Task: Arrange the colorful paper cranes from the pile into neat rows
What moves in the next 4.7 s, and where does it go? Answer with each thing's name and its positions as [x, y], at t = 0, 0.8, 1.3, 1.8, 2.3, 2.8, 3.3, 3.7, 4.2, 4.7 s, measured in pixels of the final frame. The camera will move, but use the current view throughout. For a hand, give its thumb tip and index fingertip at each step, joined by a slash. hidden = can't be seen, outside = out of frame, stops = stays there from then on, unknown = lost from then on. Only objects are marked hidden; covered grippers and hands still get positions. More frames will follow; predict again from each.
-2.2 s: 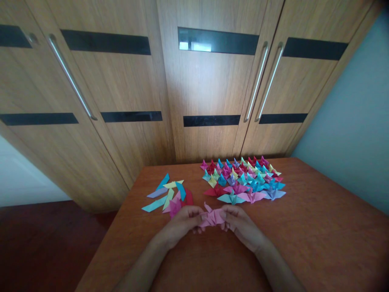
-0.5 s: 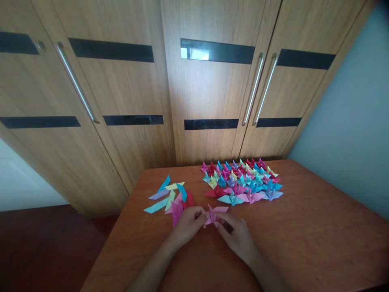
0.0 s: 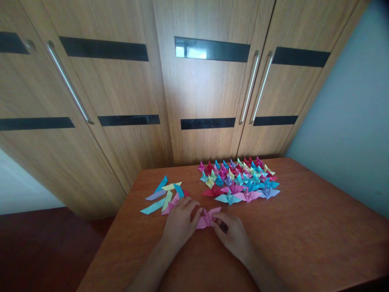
pink paper crane: [207, 218] [210, 210] [217, 200] [217, 199] [215, 199] [210, 201] stops
left hand: [201, 209]/[201, 209] [207, 213]/[210, 214] [214, 201]/[216, 203] [214, 198]/[216, 201] [212, 197]/[213, 195] [166, 198]/[165, 192] [176, 210]/[177, 196] [169, 207]/[172, 194] [175, 217]/[185, 215] [180, 208]/[186, 207]
right hand: [214, 222]/[211, 223] [220, 231]/[217, 231] [222, 232]/[218, 232] [222, 232]/[218, 232] [222, 232]/[218, 233] [219, 232]/[214, 231] [192, 223]/[192, 214] stops

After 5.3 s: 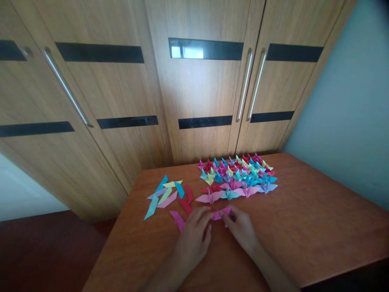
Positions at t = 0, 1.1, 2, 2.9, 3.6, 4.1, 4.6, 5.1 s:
magenta folded paper: [178, 220] [178, 220] [180, 227] [185, 224] [198, 225] [237, 220] [234, 219] [245, 212]
left hand: [209, 228]/[218, 215] [230, 237]/[227, 216] [176, 225]/[192, 211] [180, 228]/[185, 226] [189, 227]/[193, 230] [225, 223]/[233, 222] [223, 222]/[230, 221] [236, 212]/[239, 215]
right hand: [222, 211]/[224, 220] [233, 214]/[227, 207] [232, 216]/[226, 213] [232, 218]/[225, 216] [232, 218]/[225, 219] [246, 213]/[241, 213] [249, 211]/[244, 216] [253, 208]/[250, 216]

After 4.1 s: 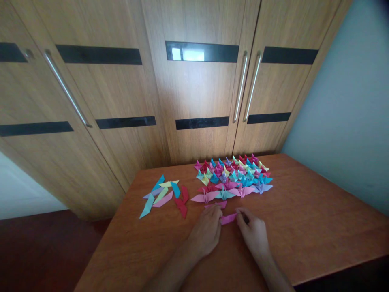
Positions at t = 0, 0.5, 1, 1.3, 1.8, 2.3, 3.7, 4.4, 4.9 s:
magenta folded paper: [228, 219] [225, 218] [236, 211] [244, 205] [236, 202] stops
left hand: [217, 222]/[225, 221] [215, 221]/[222, 220] [228, 212]/[232, 214] [241, 222]/[245, 209] [256, 231]/[248, 208] [256, 232]/[250, 211] [169, 206]/[173, 196] [195, 198]/[200, 200] [194, 200]/[198, 201]
right hand: [239, 212]/[234, 213] [241, 210]/[236, 215] [245, 208]/[242, 215] [248, 203]/[248, 209] [249, 207]/[251, 214] [250, 208]/[251, 214] [215, 221]/[218, 231] [217, 222]/[219, 231] [223, 211]/[220, 200]

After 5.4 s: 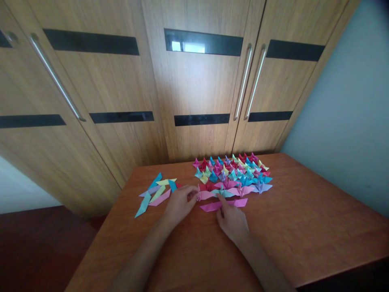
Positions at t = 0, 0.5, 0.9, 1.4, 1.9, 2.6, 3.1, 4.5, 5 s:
mint folded paper: [143, 206] [143, 206] [143, 206] [143, 206] [143, 206] [143, 203] [145, 206] [259, 201] [257, 200]
left hand: [197, 196]/[200, 195] [201, 195]/[205, 195] [203, 196]/[207, 195] [198, 195]/[201, 192] [145, 197]/[145, 192] [145, 206]/[144, 203] [150, 206]/[150, 204] [239, 225]/[248, 226] [240, 229]/[250, 228]
right hand: [221, 209]/[219, 194] [223, 210]/[219, 194] [223, 210]/[220, 195] [223, 211]/[218, 207] [220, 220]/[219, 227] [220, 219]/[219, 227] [219, 220]/[217, 228] [263, 200]/[268, 199] [264, 198]/[269, 194]

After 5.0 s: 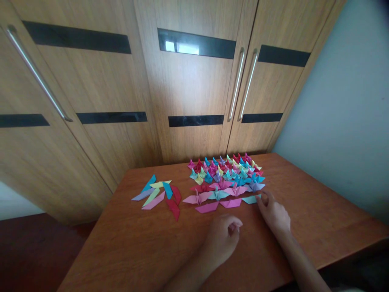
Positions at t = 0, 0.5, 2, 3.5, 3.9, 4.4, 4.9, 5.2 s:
light pink folded paper: [154, 202] [154, 202] [161, 203] [274, 193] [270, 197] stops
left hand: [235, 230]/[244, 228] [175, 205]/[180, 204] [163, 206]/[165, 203] [200, 222]/[202, 224] [200, 224]/[202, 225] [200, 224]/[202, 226] [197, 222]/[200, 223] [174, 208]/[177, 207]
right hand: [258, 197]/[262, 194] [213, 214]/[210, 217] [203, 230]/[199, 235] [280, 191]/[280, 198] [274, 195]/[278, 197] [272, 192]/[276, 192] [261, 194]/[259, 193] [212, 216]/[210, 222]

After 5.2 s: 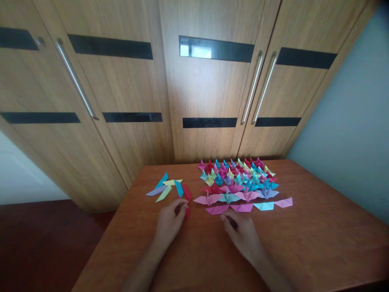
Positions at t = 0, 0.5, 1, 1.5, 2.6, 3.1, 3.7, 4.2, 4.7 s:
lavender folded paper: [156, 191] [159, 191] [156, 197] [155, 198] [220, 220] [224, 230] [235, 221] [233, 218] [232, 217]
left hand: [187, 205]/[189, 204] [162, 195]/[163, 189] [153, 202]/[153, 195] [153, 201]/[152, 198] [215, 225]/[216, 232] [215, 229]/[221, 225] [242, 256]/[238, 229] [241, 252]/[237, 227] [237, 249]/[236, 227]
right hand: [224, 217]/[221, 223] [214, 229]/[212, 235] [217, 230]/[213, 235] [217, 229]/[213, 234] [221, 223]/[219, 218] [230, 226]/[228, 224] [247, 220]/[243, 217] [242, 219]/[238, 215] [240, 219]/[238, 214]

